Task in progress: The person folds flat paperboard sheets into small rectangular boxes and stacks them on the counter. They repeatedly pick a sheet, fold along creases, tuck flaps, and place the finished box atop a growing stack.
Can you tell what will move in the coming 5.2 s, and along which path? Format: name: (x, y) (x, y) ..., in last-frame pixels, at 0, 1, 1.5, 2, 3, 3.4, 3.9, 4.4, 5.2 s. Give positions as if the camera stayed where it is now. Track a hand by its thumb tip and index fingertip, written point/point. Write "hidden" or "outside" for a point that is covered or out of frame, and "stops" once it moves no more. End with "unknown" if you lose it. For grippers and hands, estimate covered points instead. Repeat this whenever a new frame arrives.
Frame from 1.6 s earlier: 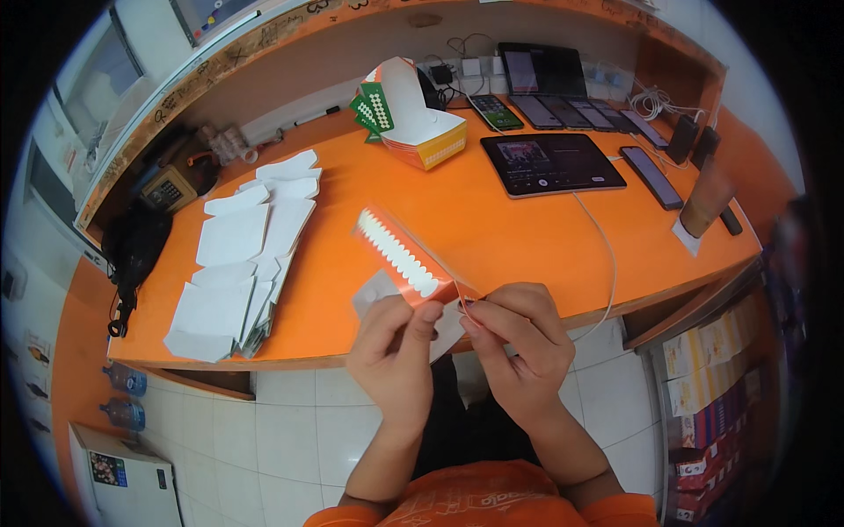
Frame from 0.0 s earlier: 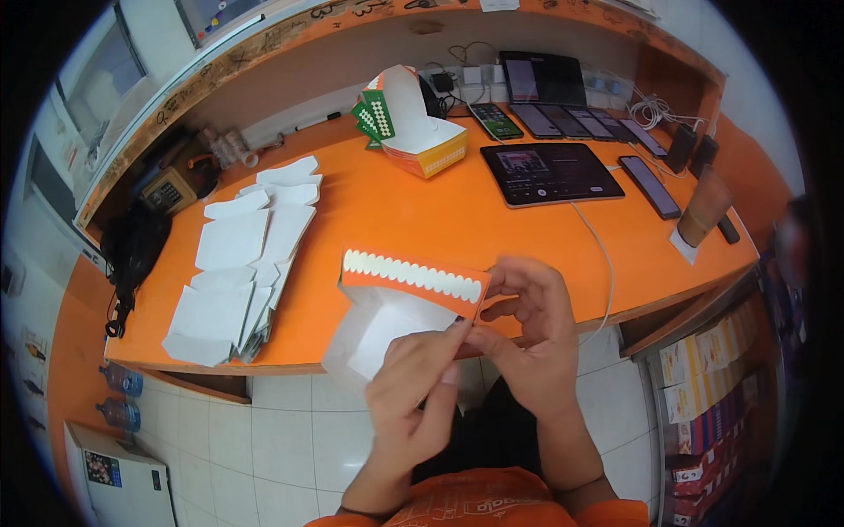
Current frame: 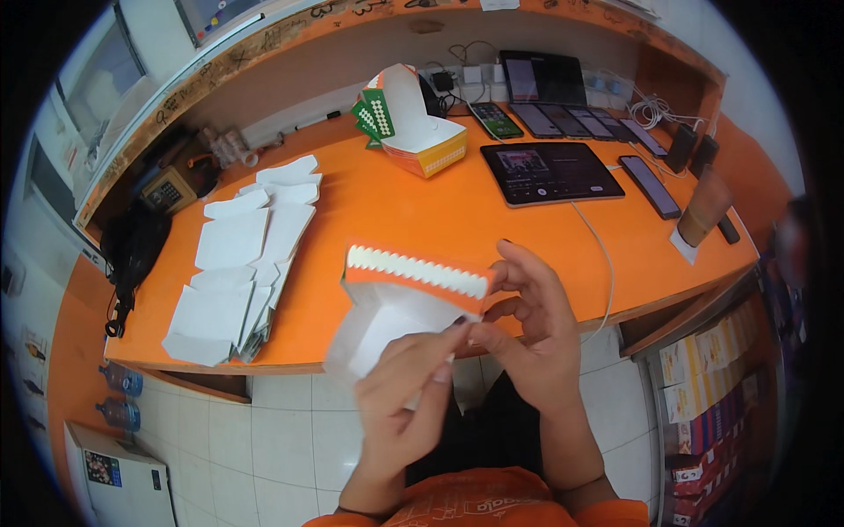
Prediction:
folded paperboard food box: (402, 303) (405, 373) (440, 515) (433, 290) (484, 184) (476, 184) (416, 76) (399, 92) (408, 127)
left hand: (430, 356)/(435, 314) (387, 338)/(375, 326) (464, 401)/(416, 398) (381, 216)/(346, 195) (420, 175)/(452, 191) (416, 187)/(447, 203) (364, 75)/(390, 80) (366, 101)/(382, 108) (380, 137)/(366, 137)
right hand: (470, 328)/(488, 272) (475, 348)/(477, 329) (536, 394)/(542, 387) (498, 217)/(492, 196) (543, 153)/(499, 190) (534, 169)/(501, 218) (435, 30)/(454, 77) (425, 88)/(423, 91) (442, 137)/(440, 129)

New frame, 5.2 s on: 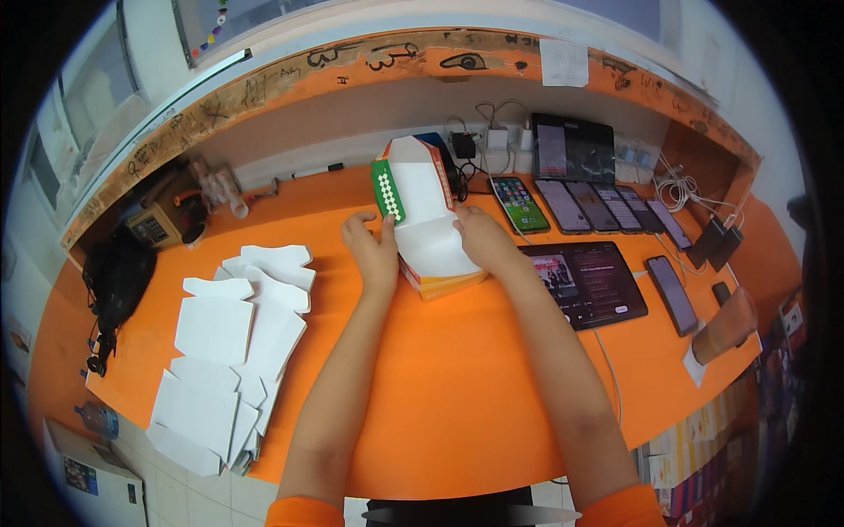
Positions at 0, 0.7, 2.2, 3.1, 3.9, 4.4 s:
folded paperboard food box: (422, 215) (440, 227) (428, 227) (435, 196) stops
stack of folded food boxes: (440, 279) (443, 287) (421, 296) (432, 262) (449, 257) (449, 257)
left hand: (386, 216)/(370, 212) (406, 207)/(406, 197) (372, 170)/(386, 186) (290, 402)/(271, 390) (234, 461)/(221, 442) (181, 421)/(182, 412)
right hand: (458, 222)/(456, 208) (460, 179)/(450, 183) (422, 283)/(435, 268) (432, 280)/(435, 246) (450, 463)/(443, 461) (464, 457)/(457, 459)

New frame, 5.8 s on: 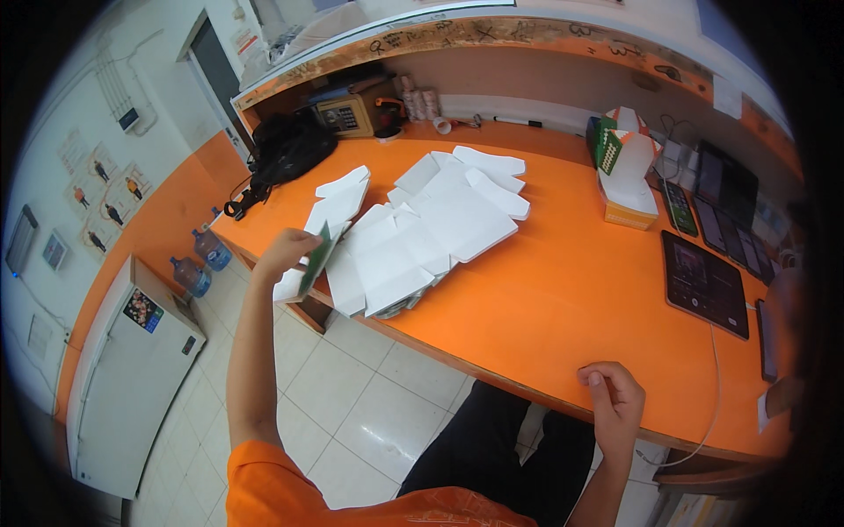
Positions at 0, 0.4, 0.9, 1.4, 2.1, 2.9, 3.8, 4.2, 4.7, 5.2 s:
printed paperboard box sheet: (323, 231) (431, 184) (530, 195) (641, 301) (527, 338) (518, 350) (522, 366) (587, 303) (620, 316) (586, 323)
left hand: (321, 236)/(318, 242) (413, 229)/(407, 231) (474, 277)/(500, 256) (583, 405)/(610, 389) (563, 383)/(558, 338) (567, 371)/(559, 333) (571, 391)/(571, 354) (578, 397)/(602, 370) (595, 369)/(594, 338) (599, 382)/(599, 369)
right hand: (593, 374)/(589, 377) (582, 364)/(576, 360) (553, 317)/(578, 256) (631, 381)/(640, 341) (585, 398)/(586, 362) (602, 373)/(607, 365) (589, 395)/(599, 386) (606, 376)/(654, 347) (610, 386)/(633, 359) (620, 386)/(635, 377)

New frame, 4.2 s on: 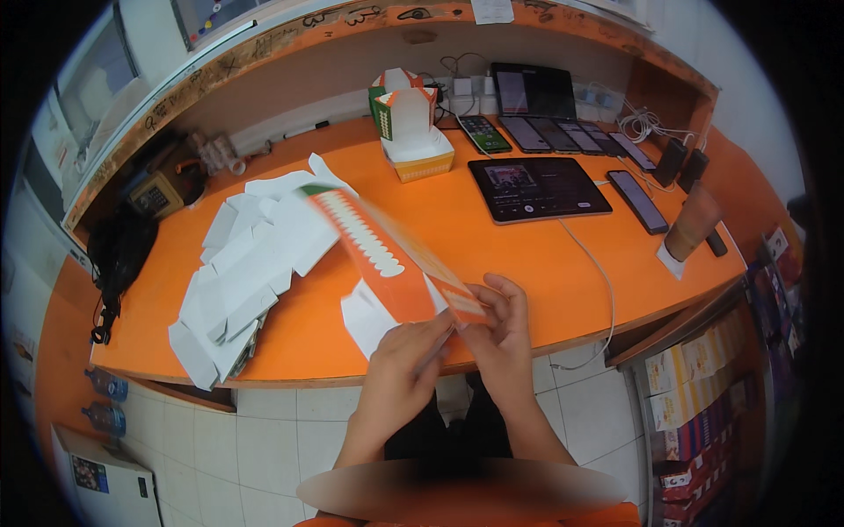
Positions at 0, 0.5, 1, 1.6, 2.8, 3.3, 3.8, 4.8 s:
printed paperboard box sheet: (396, 270) (425, 267) (387, 294) (388, 289) (378, 278) (400, 353) (386, 360) (366, 297)
left hand: (442, 358)/(448, 322) (422, 330)/(408, 302) (436, 339)/(428, 328) (432, 332)/(424, 326) (486, 361)/(489, 353) (460, 348)/(461, 335) (453, 353)/(452, 347) (403, 338)/(387, 318)
right hand: (455, 326)/(493, 273) (459, 335)/(460, 300) (460, 332)/(467, 318) (452, 335)/(458, 318) (520, 349)/(515, 319) (495, 345)/(495, 330) (475, 364)/(476, 351) (437, 384)/(446, 345)

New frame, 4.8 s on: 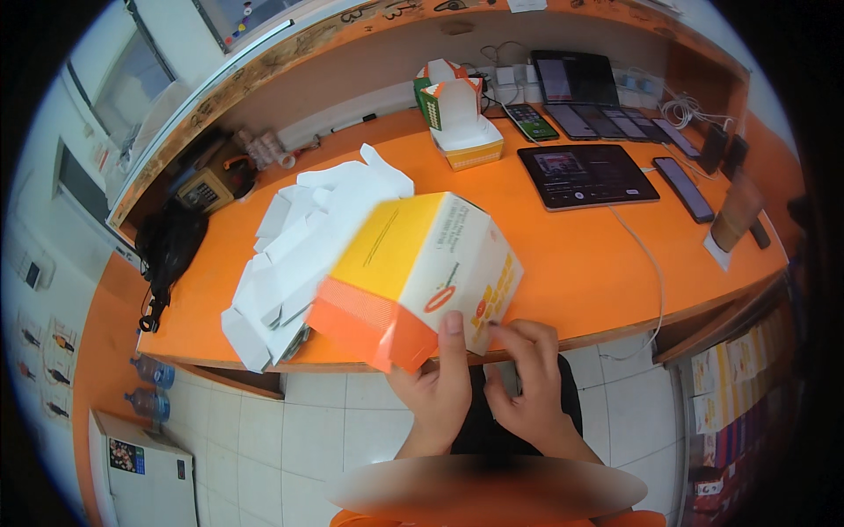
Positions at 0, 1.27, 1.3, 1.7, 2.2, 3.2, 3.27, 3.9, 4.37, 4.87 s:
printed paperboard box sheet: (422, 279) (460, 332) (461, 332) (448, 356) (468, 362) (463, 351) (462, 352) (492, 353) (491, 366) (501, 373)
left hand: (459, 319)/(443, 300) (519, 356)/(489, 308) (518, 354)/(487, 307) (514, 366)/(477, 320) (538, 387)/(515, 349) (512, 375)/(501, 336) (514, 376)/(504, 339) (496, 383)/(519, 347) (398, 318)/(459, 320) (434, 307)/(474, 325)
right hand: (489, 369)/(500, 328) (534, 336)/(528, 328) (535, 337)/(529, 328) (519, 368)/(515, 355) (536, 374)/(530, 362) (523, 373)/(521, 361) (526, 375)/(527, 364) (537, 379)/(528, 321) (519, 358)/(514, 331) (537, 347)/(536, 328)

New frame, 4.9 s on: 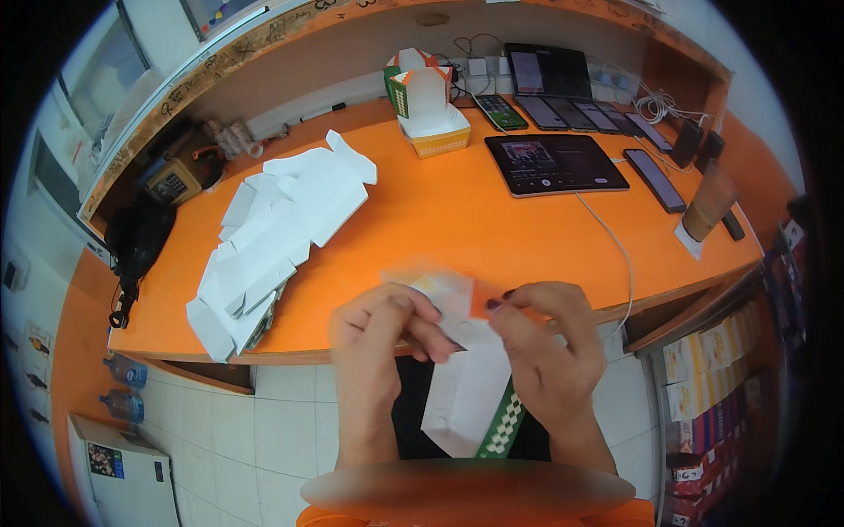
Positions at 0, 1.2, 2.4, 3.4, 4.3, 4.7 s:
printed paperboard box sheet: (464, 356) (462, 338) (454, 219) (420, 324) (388, 303) (407, 295)
left hand: (394, 288)/(436, 307) (454, 320)/(445, 321) (484, 344)/(482, 316) (477, 312)/(479, 318) (472, 326)/(462, 303) (497, 342)/(481, 299)
right hand: (502, 329)/(499, 308) (494, 313)/(495, 298) (501, 353)/(532, 267) (500, 312)/(496, 278) (486, 337)/(484, 324) (495, 330)/(508, 286)

